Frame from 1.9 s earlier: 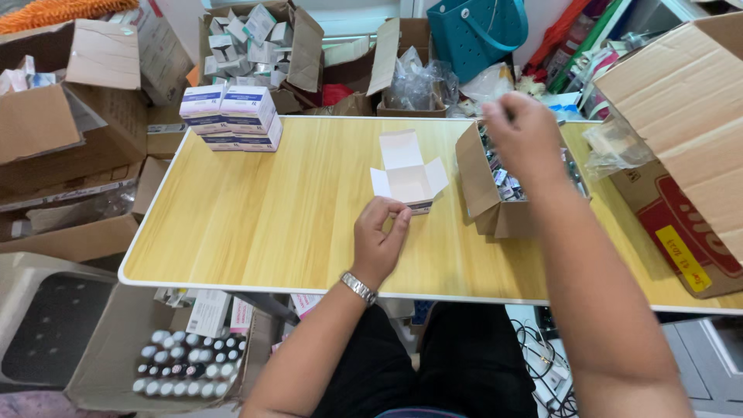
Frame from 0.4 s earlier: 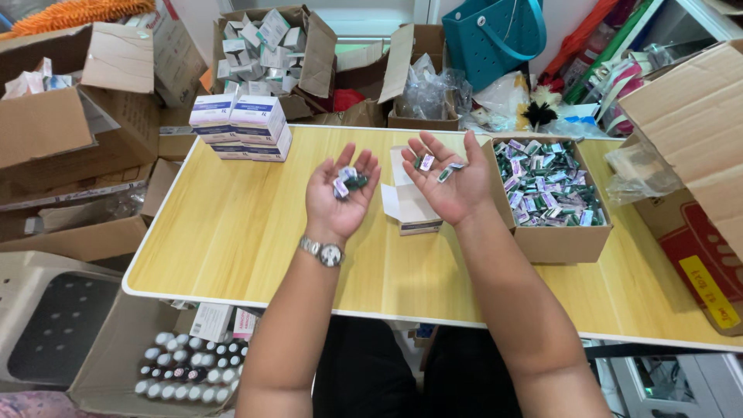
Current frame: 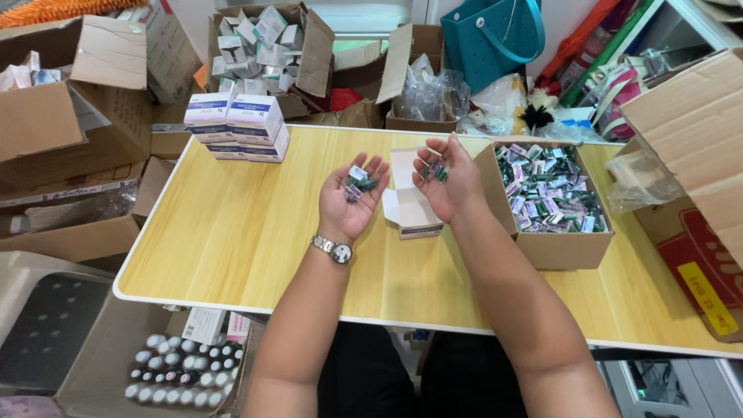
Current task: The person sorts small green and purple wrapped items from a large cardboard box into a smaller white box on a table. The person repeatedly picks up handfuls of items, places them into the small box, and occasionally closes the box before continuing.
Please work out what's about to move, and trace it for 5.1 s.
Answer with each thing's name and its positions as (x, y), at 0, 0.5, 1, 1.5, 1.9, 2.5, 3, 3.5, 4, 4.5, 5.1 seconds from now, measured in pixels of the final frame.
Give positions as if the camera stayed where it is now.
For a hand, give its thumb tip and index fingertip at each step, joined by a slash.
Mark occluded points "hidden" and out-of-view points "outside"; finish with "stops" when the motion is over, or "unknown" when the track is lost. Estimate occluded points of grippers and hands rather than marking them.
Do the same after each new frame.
handful of green and purple wrapped items: (359, 182) (357, 180) (373, 194) (370, 185) (368, 184) (373, 190) (365, 187) (380, 195) (371, 194) (370, 193) (367, 199)
left hand: (349, 167)/(363, 156) (350, 167)/(362, 148) (366, 176)/(382, 166) (358, 169)/(383, 156) (358, 169)/(381, 154) (367, 176)/(391, 163) (359, 173)/(382, 159) (377, 175)/(397, 170) (365, 177)/(389, 162) (363, 175)/(389, 161) (349, 167)/(388, 161)
right hand: (459, 136)/(432, 145) (447, 146)/(403, 154) (391, 188)/(393, 179) (417, 222)/(423, 205) (410, 197)/(411, 195) (394, 185)/(399, 178) (415, 186)/(431, 183) (401, 189)/(397, 172) (405, 183)/(408, 167) (430, 175)/(431, 172) (422, 179)/(423, 168)

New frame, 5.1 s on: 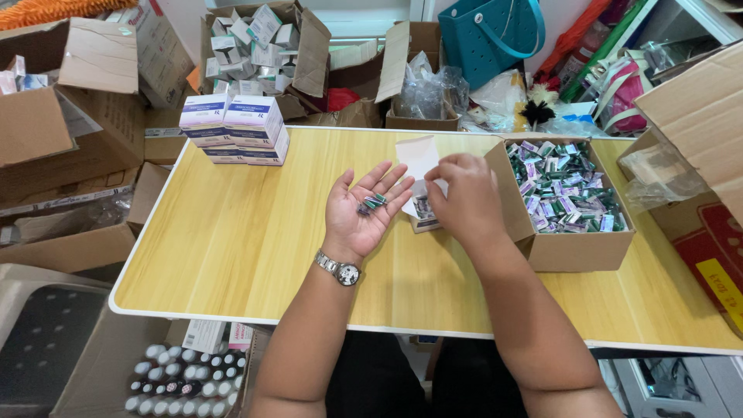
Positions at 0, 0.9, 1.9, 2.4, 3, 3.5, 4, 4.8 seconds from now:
small open white box: (423, 200) (423, 200) (423, 200) (423, 200) (439, 190) (439, 193) (408, 179) (408, 179)
handful of green and purple wrapped items: (371, 203) (374, 208) (370, 219) hidden hidden hidden hidden hidden
handful of green and purple wrapped items: hidden hidden hidden hidden hidden hidden (487, 155) (371, 199)
left hand: (352, 170)/(392, 163) (352, 173)/(395, 166) (360, 178)/(391, 174) (466, 146)/(463, 171) (493, 182)/(476, 190) (458, 240)/(454, 217) (417, 183)/(420, 162) (355, 181)/(374, 168)
right hand: (430, 182)/(431, 170) (394, 216)/(392, 188) (411, 192)/(409, 181) (500, 175)/(495, 162) (538, 197)/(545, 190) (576, 132)/(582, 148) (496, 113)/(490, 134) (423, 135)/(424, 141)

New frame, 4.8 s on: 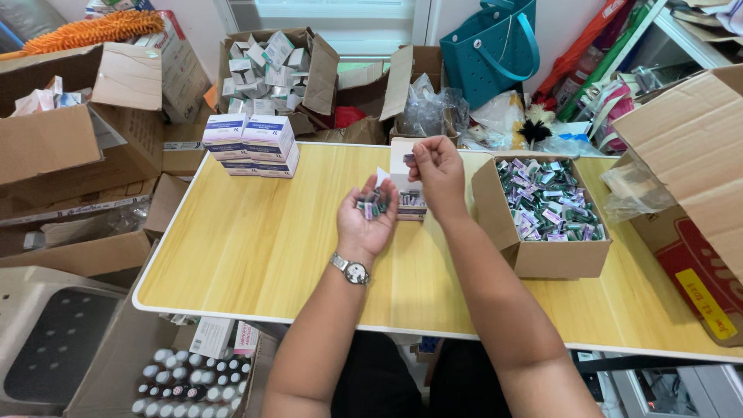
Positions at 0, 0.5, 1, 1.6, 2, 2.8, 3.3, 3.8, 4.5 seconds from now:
handful of green and purple wrapped items: (371, 204) (359, 194) (367, 197) (365, 198) (366, 197) (363, 197) (366, 198) (374, 203) (373, 203)
left hand: (356, 187)/(375, 176) (341, 178)/(360, 165) (347, 180)/(370, 166) (347, 181)/(369, 166) (346, 183)/(367, 168) (342, 186)/(364, 170) (346, 185)/(368, 166) (363, 185)/(388, 172) (365, 186)/(387, 172)
right hand: (418, 147)/(419, 152) (406, 172)/(409, 170) (381, 187)/(384, 182) (388, 194)/(394, 186) (393, 186)/(403, 176) (392, 190)/(396, 184) (384, 210)/(386, 192) (388, 202)/(385, 186) (393, 190)/(393, 180)

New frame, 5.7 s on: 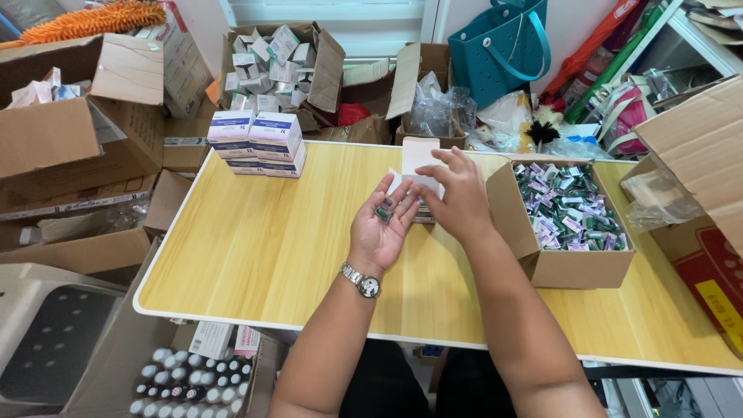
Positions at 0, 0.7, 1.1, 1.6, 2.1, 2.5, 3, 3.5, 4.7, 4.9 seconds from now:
small open white box: (420, 188) (420, 188) (420, 188) (438, 181) (448, 184) (417, 182) stops
handful of green and purple wrapped items: (383, 211) (385, 215) (363, 197) hidden hidden hidden hidden hidden hidden hidden
handful of green and purple wrapped items: hidden hidden hidden hidden hidden (521, 170) (382, 197) (374, 198) (363, 193) (364, 197)
left hand: (379, 195)/(391, 178) (376, 189)/(392, 173) (375, 183)/(371, 182) (460, 194)/(445, 163) (452, 197)/(449, 200) (415, 174)/(442, 164) (363, 180)/(380, 165) (354, 183)/(369, 167) (340, 181)/(355, 163) (342, 186)/(358, 167)
right hand: (415, 193)/(417, 174) (395, 226)/(394, 205) (411, 193)/(423, 159) (529, 214)/(535, 187) (544, 186)/(553, 187) (516, 137)/(515, 155) (395, 155)/(387, 169) (458, 131)/(431, 138) (381, 204)/(380, 176) (376, 197)/(374, 181)

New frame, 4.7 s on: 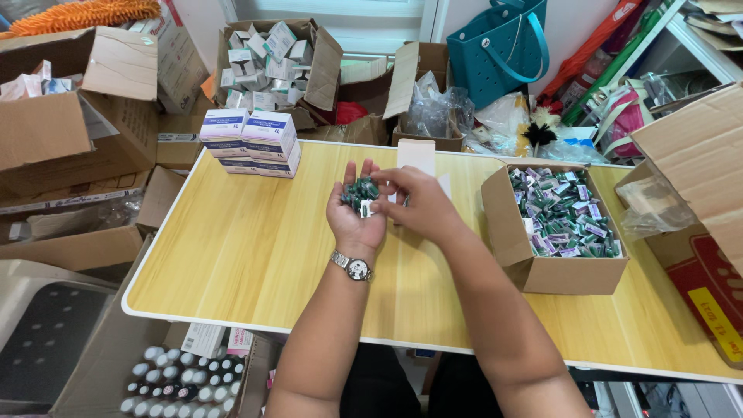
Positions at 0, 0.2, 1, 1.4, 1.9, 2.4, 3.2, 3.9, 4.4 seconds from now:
left hand: (337, 183)/(352, 164) (339, 188)/(355, 169) (337, 184)/(351, 165) (341, 185)/(355, 169) (342, 185)/(356, 168) (340, 185)/(354, 167) (347, 184)/(365, 167) stops
right hand: (378, 208)/(378, 179) (374, 200)/(372, 184) (406, 188)/(415, 164) (373, 211)/(376, 195) (411, 187)/(418, 182) (397, 192)/(406, 182) (409, 177)/(410, 171) (398, 192)/(398, 162) (407, 172)/(410, 167)

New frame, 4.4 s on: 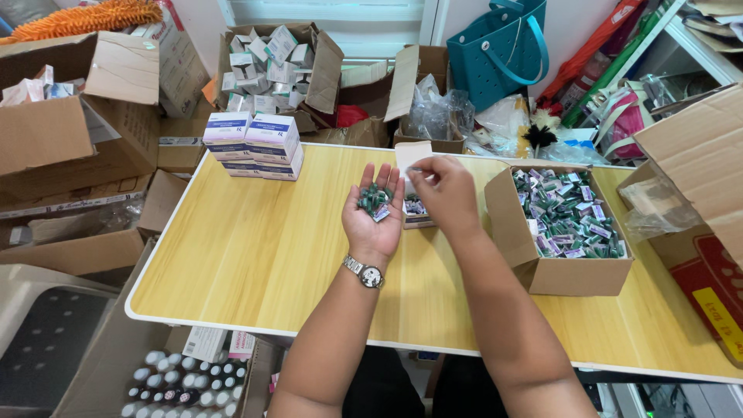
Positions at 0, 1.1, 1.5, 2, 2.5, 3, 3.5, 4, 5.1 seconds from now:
left hand: (354, 185)/(371, 165) (353, 184)/(372, 162) (354, 184)/(371, 163) (354, 183)/(372, 163) (355, 184)/(375, 163) (368, 183)/(391, 164) (368, 181)/(392, 163) (362, 182)/(384, 161) (355, 182)/(375, 160)
right hand: (411, 174)/(414, 169) (390, 216)/(388, 206) (414, 181)/(409, 173) (415, 180)/(419, 167) (393, 185)/(402, 184) (399, 198)/(395, 180) (402, 196)/(404, 186) (417, 184)/(423, 174) (407, 186)/(413, 179)

